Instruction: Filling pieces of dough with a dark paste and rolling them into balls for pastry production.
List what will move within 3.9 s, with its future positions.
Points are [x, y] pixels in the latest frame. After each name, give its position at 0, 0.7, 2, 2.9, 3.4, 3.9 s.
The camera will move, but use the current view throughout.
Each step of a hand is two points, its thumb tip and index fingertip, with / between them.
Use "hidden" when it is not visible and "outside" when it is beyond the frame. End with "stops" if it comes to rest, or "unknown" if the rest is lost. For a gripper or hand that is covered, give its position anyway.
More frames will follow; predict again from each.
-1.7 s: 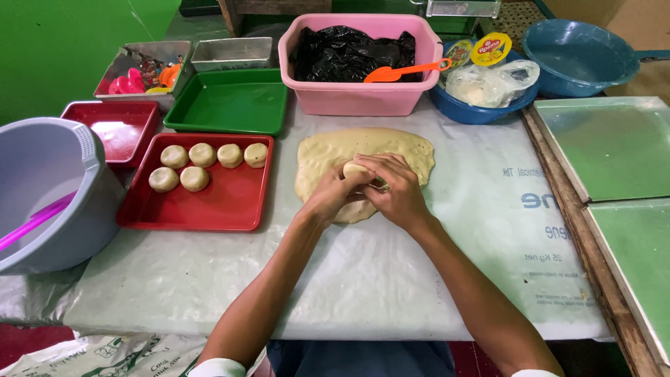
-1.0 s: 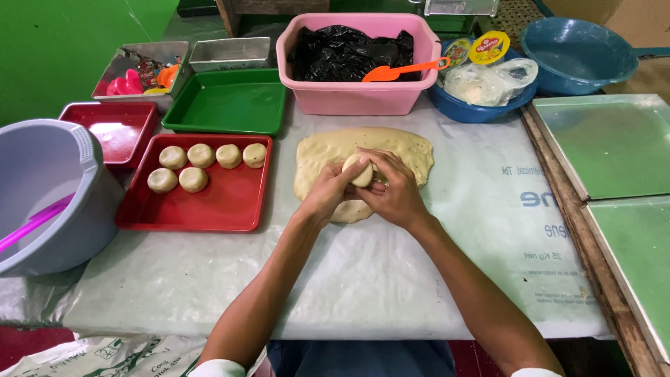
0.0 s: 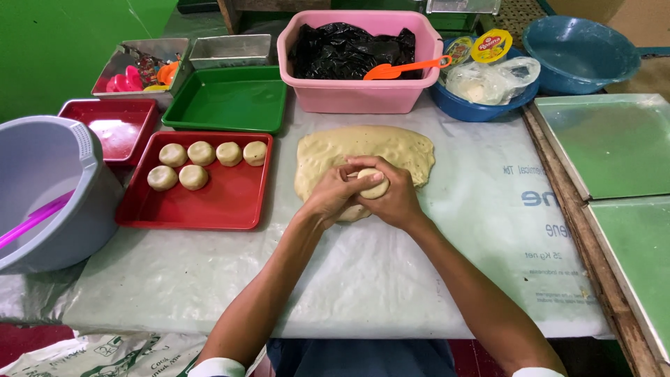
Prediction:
small round dough ball: [372, 183] [372, 183] [355, 173] stops
left hand: [377, 177]/[375, 172] [377, 187]/[360, 153] [379, 181]/[362, 177] [383, 189]/[373, 180] stops
right hand: [351, 192]/[347, 164] [352, 194]/[357, 180] [366, 174]/[354, 162] [351, 185]/[351, 164] [364, 179]/[347, 163] [359, 178]/[345, 159]

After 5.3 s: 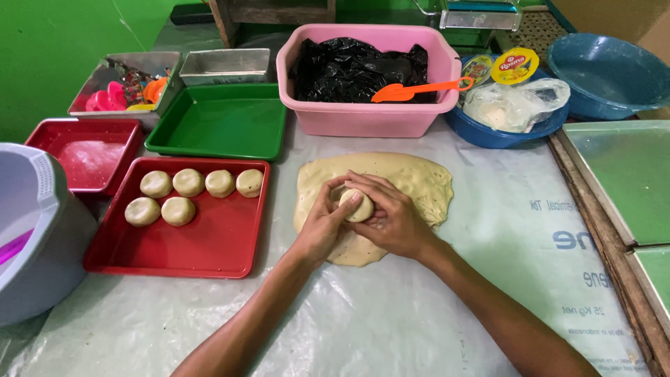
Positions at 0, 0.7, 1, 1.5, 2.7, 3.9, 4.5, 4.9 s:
small round dough ball: [356, 205] [357, 212] [353, 213] [355, 208] [350, 223] [340, 212] [352, 215] [361, 220]
left hand: [355, 195]/[347, 174] [364, 205]/[344, 177] [361, 207]/[353, 179] [380, 234]/[366, 189] [375, 235]/[357, 223] [367, 214]/[357, 192] [352, 206]/[340, 183] [374, 235]/[349, 182]
right hand: [344, 223]/[346, 183] [343, 227]/[340, 207] [343, 238]/[335, 200] [346, 226]/[350, 191] [361, 226]/[336, 214] [341, 238]/[346, 187] [338, 231]/[347, 198] [349, 226]/[350, 204]

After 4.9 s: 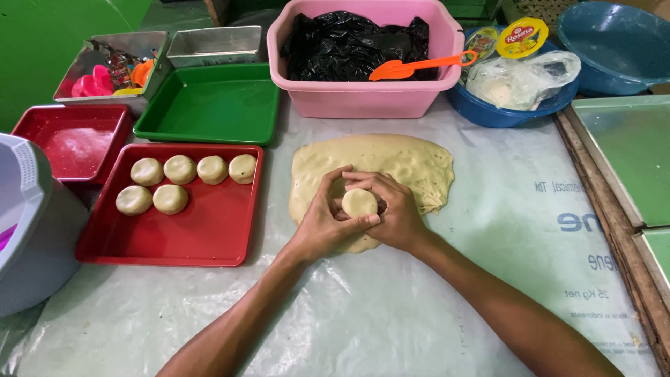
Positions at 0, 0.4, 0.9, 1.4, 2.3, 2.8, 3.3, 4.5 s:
left hand: [373, 219]/[348, 166] [370, 226]/[343, 165] [370, 221]/[347, 167] [361, 211]/[344, 164] [356, 203]/[343, 167] [360, 215]/[331, 161] [367, 219]/[340, 167] [360, 206]/[342, 168]
right hand: [346, 211]/[348, 188] [345, 219]/[342, 199] [345, 220]/[342, 204] [340, 232]/[336, 202] [342, 232]/[336, 195] [341, 220]/[337, 190] [344, 222]/[340, 200] [340, 226]/[340, 192]

